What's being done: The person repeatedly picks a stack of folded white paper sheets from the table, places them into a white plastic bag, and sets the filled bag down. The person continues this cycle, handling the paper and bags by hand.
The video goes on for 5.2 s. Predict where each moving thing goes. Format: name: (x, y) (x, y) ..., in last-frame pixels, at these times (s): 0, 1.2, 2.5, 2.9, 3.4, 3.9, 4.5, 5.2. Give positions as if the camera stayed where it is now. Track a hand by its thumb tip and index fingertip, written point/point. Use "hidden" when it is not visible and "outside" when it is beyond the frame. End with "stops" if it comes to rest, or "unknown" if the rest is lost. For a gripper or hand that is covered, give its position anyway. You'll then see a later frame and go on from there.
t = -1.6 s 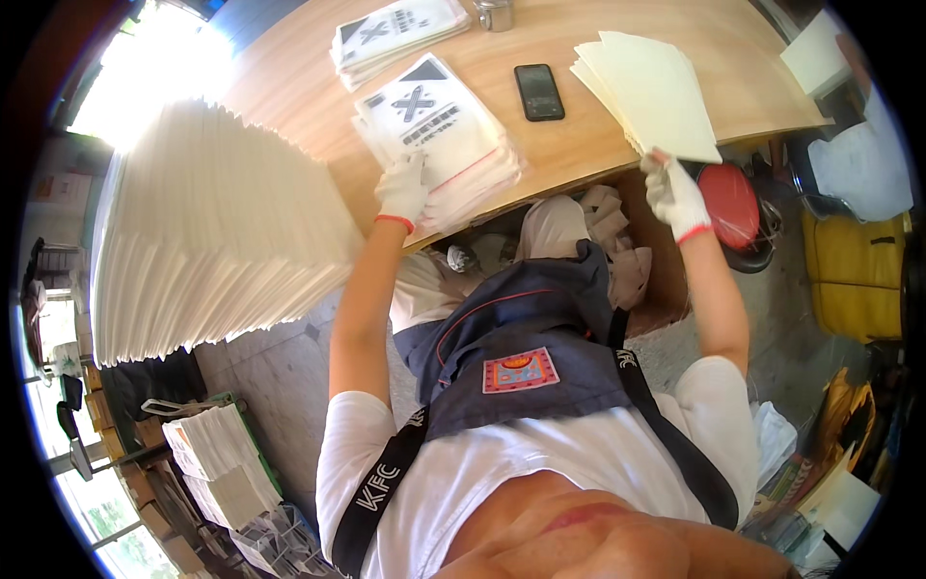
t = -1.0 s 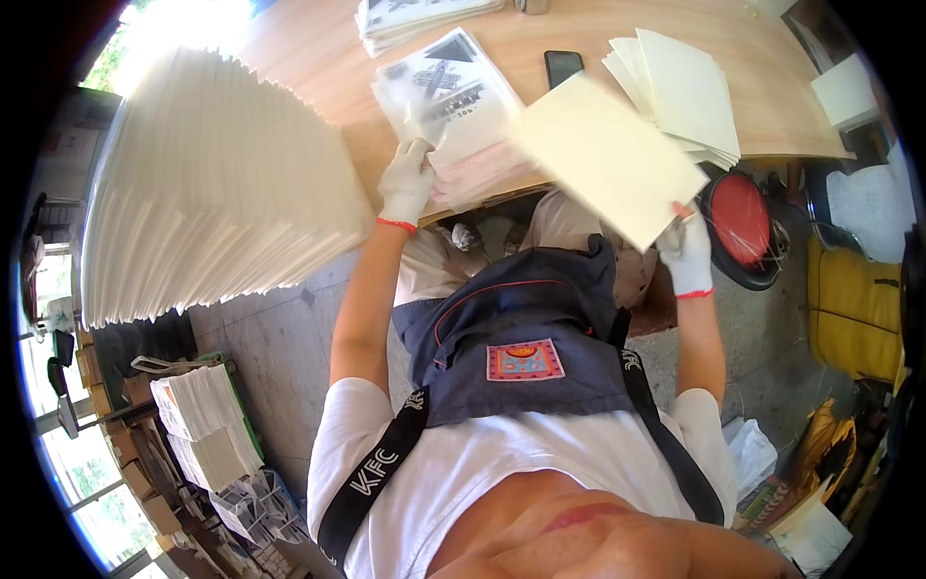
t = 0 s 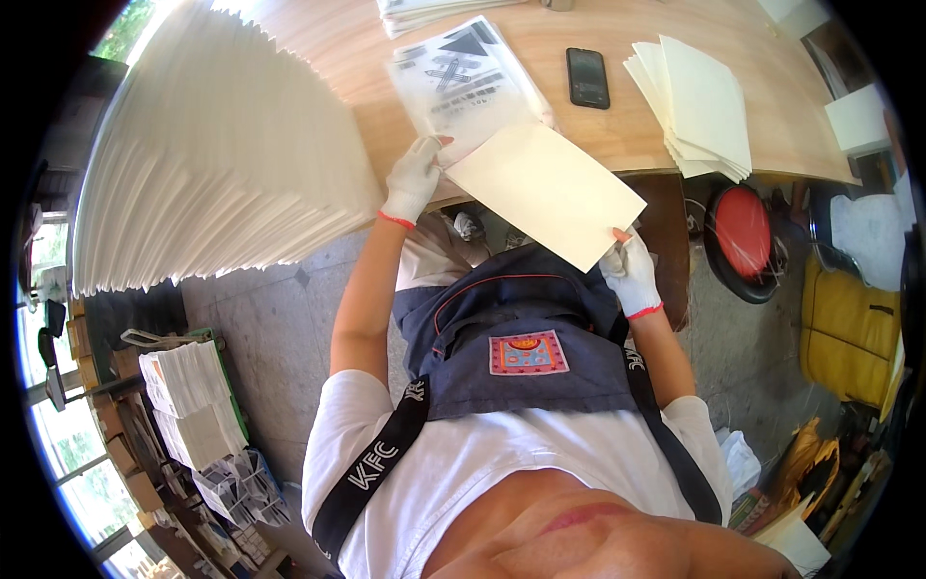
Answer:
folded cream paper sheets: (547, 194) (517, 189) (483, 138) (482, 134) (468, 163) (437, 121) (101, 141) hidden
printed translucent plastic bag: (466, 90) (493, 144) (485, 140) (483, 140) (468, 163) (437, 121) (101, 141) hidden
left hand: (429, 163)/(447, 144) (514, 217)/(514, 203) (456, 228)/(460, 231) (459, 225)/(456, 217) (431, 219)/(428, 225) (388, 210)/(370, 207) (78, 263)/(81, 237) (450, 247)/(456, 234)
right hand: (613, 231)/(603, 219) (563, 245)/(555, 238) (656, 234)/(656, 233) (566, 194)/(567, 177) (543, 187)/(549, 189) (527, 161)/(514, 161) (158, 44)/(185, 58) (690, 143)/(678, 140)

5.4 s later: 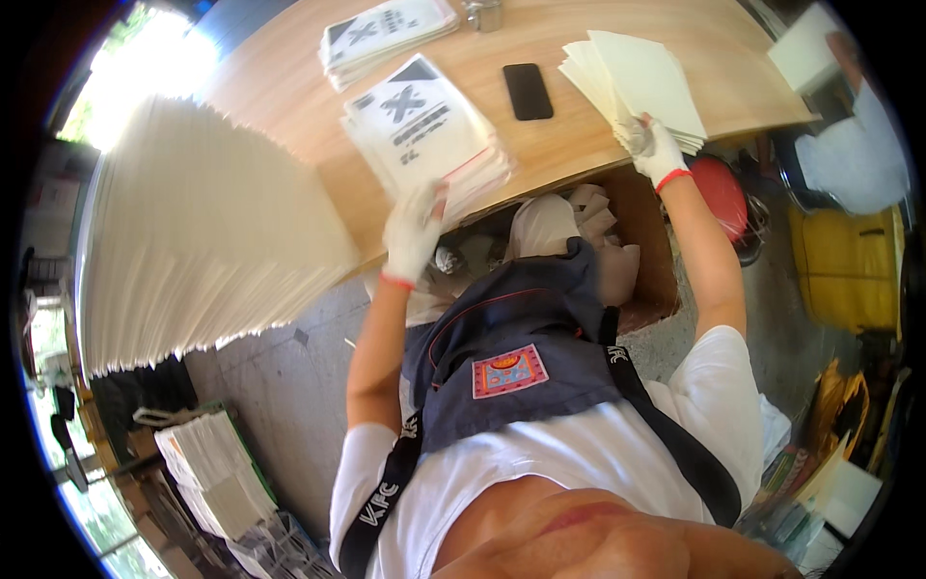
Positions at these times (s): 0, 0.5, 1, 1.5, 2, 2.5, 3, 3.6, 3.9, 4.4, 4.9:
folded cream paper sheets: (648, 84) (646, 110) (511, 207) (503, 201) (493, 218) (434, 176) (433, 176) (432, 187) (433, 199) (425, 201) (97, 275)
printed translucent plastic bag: (420, 127) (417, 134) (413, 129) (410, 139) (408, 165) (432, 177) (431, 182) (434, 193) (431, 201) (421, 204) (107, 250)
left hand: (440, 206)/(441, 190) (412, 185)/(412, 167) (400, 182)/(404, 174) (407, 197)/(416, 177) (459, 216)/(483, 200) (482, 251)/(484, 243) (439, 261)/(448, 262) (431, 273)/(430, 264) (422, 270)/(414, 275) (408, 249)/(410, 248) (52, 387)/(41, 359)
right hand: (644, 118)/(637, 116) (674, 169)/(669, 162) (575, 226)/(558, 215) (548, 241)/(536, 232) (547, 265)/(534, 260) (485, 218)/(475, 220) (454, 266)/(456, 256) (576, 230)/(575, 216) (511, 218)/(512, 215) (507, 207)/(503, 214) (145, 119)/(167, 133)

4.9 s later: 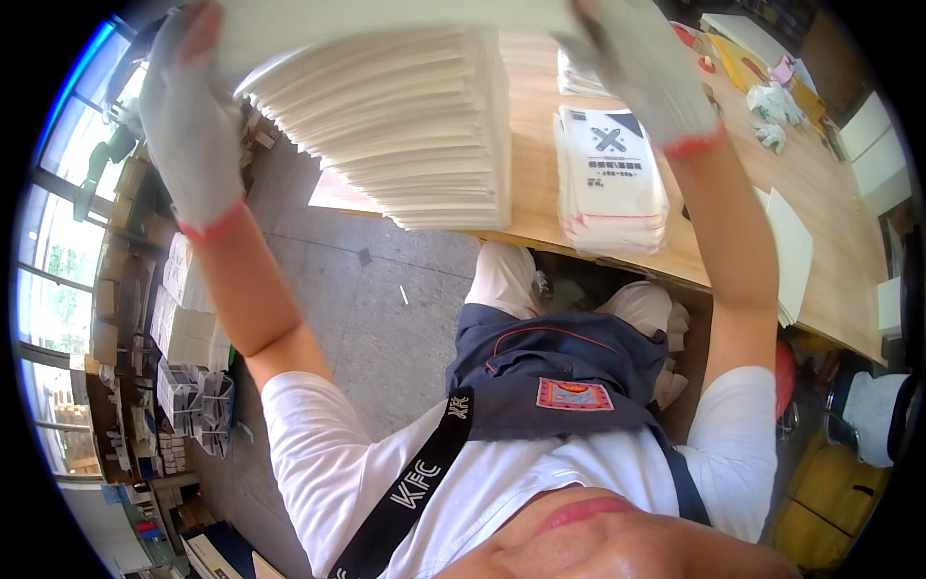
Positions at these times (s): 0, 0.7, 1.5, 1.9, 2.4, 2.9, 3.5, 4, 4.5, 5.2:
folded cream paper sheets: (791, 253) (791, 253) (785, 260) (768, 269) (645, 270) (663, 252) (661, 251) (640, 274) (614, 239) (611, 210)
printed translucent plastic bag: (611, 171) (611, 171) (630, 170) (622, 166) (623, 162) (621, 159) (623, 155) (615, 194) (613, 200) (614, 213)
left hand: (219, 43)/(225, 20) (389, 258)/(387, 252) (595, 215)/(599, 202) (583, 202)/(588, 188) (586, 204)/(589, 189) (586, 206)/(594, 189) (589, 204)/(607, 193) (605, 276)/(619, 273) (579, 257)/(595, 257) (571, 282)/(573, 281)
right hand: outside/(529, 9) (691, 227)/(680, 227) (769, 290)/(761, 287) (763, 324)/(765, 316) (684, 304)/(677, 292) (691, 308)/(686, 295) (670, 300)/(666, 290) (647, 337)/(638, 327) (616, 294)/(611, 286) (603, 284)/(598, 282)

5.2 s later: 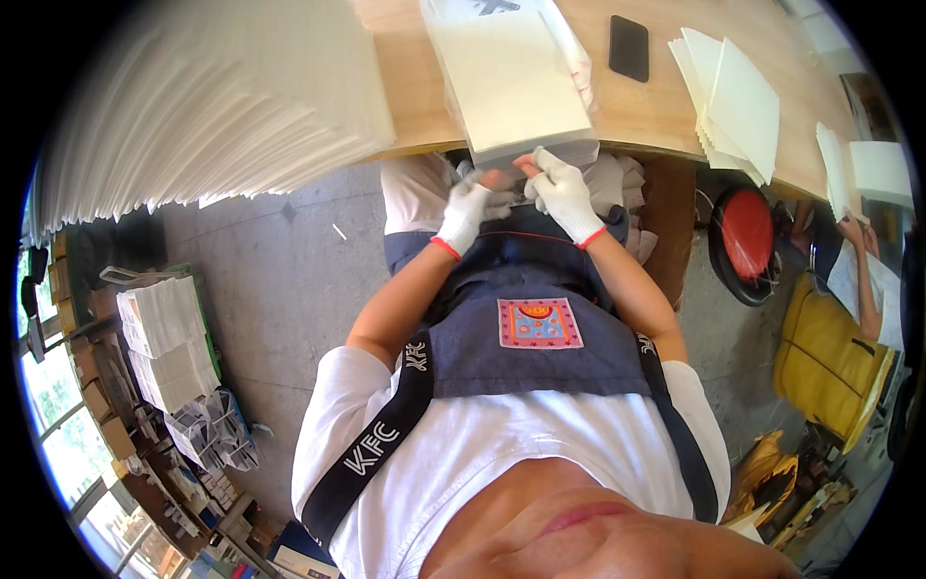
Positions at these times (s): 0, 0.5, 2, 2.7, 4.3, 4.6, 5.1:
folded cream paper sheets: (512, 84) (514, 83) (505, 89) (491, 104) hidden hidden hidden
printed translucent plastic bag: (512, 90) (515, 89) (505, 89) (491, 104) hidden hidden hidden
folded cream paper sheets: (745, 107) (745, 107) (745, 107) (745, 107) (755, 118) (758, 121) (647, 130)
printed translucent plastic bag: (495, 7) (495, 7) (495, 7) (495, 7) (495, 7) (509, 27) (502, 26)
left hand: (492, 174)/(496, 171) (471, 171)/(481, 172) (463, 175)/(455, 172) (453, 147)/(447, 150) (456, 171)/(465, 160) (499, 92)/(497, 76) (471, 80)/(476, 69)
right hand: (528, 169)/(522, 168) (494, 180)/(499, 172) (571, 163)/(574, 151) (567, 144)/(557, 149) (755, 167)/(746, 167) (763, 174)/(760, 170) (707, 178)/(698, 161)

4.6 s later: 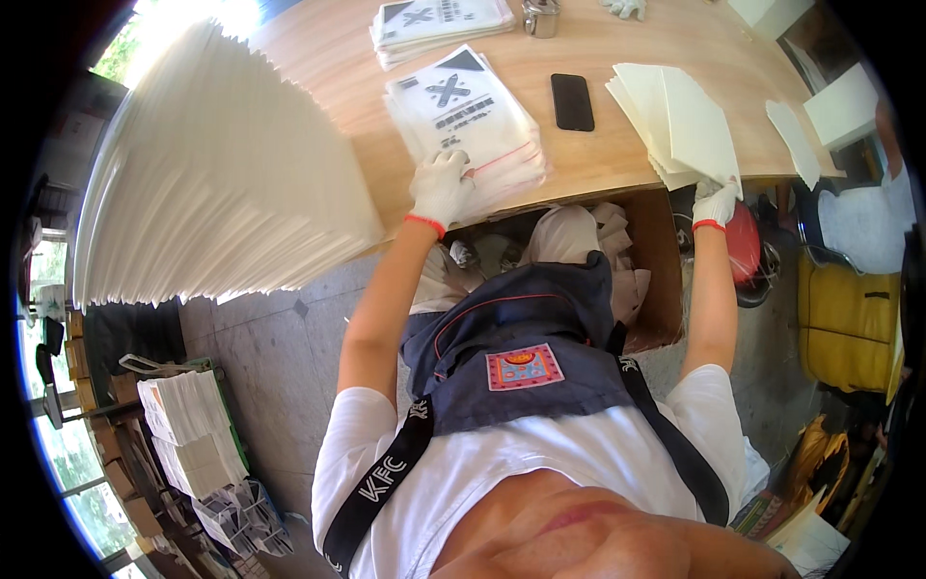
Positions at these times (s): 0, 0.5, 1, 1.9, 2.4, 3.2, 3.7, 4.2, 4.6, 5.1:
folded cream paper sheets: (700, 127) (593, 178) (540, 197) (531, 212) (502, 191) (473, 160) (474, 169) (468, 189) (466, 190) (199, 131)
printed translucent plastic bag: (460, 116) (455, 115) (454, 112) (452, 141) (485, 166) (469, 170) (472, 175) (469, 188) (464, 191) (169, 161)
left hand: (466, 176)/(462, 161) (442, 169)/(444, 158) (439, 170)/(449, 157) (473, 200)/(456, 187) (508, 246)/(510, 234) (456, 244)/(465, 247) (450, 260)/(451, 247) (441, 251)/(433, 256) (437, 239)/(439, 242) (113, 285)/(95, 251)
right hand: (724, 175)/(720, 174) (665, 201)/(655, 188) (603, 226)/(596, 213) (599, 253)/(589, 244) (549, 241)/(538, 236) (486, 248)/(487, 241) (617, 259)/(622, 253) (536, 213)/(543, 213) (553, 203)/(549, 212) (387, 35)/(364, 38)

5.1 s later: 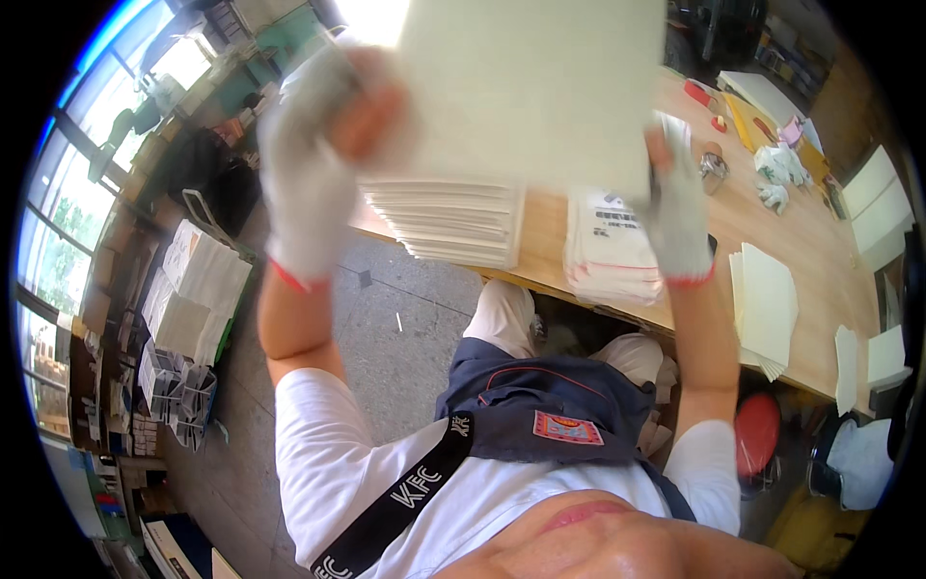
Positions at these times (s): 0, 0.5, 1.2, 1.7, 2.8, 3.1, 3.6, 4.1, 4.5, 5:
folded cream paper sheets: (770, 301) (770, 301) (765, 302) (762, 314) (646, 314) (643, 314) (618, 275) (616, 259) stops
printed translucent plastic bag: (613, 234) (613, 234) (613, 234) (617, 219) (624, 218) (607, 234) (615, 273) stops
left hand: (407, 106)/(390, 70) (287, 158)/(292, 138) (568, 307)/(580, 298) (590, 255)/(595, 243) (578, 257)/(597, 244) (599, 288)/(603, 272) (585, 341)/(590, 334) (559, 314)/(561, 319) (552, 314)/(554, 322) (550, 321)/(555, 317)
right hand: (653, 137)/(630, 124) (581, 128)/(565, 141) (745, 343)/(740, 345) (756, 369)/(759, 364) (659, 365)/(659, 356) (657, 378)/(653, 369) (624, 340)/(615, 330) (578, 323)/(580, 315) (631, 343)/(631, 338) (652, 363)/(659, 348)

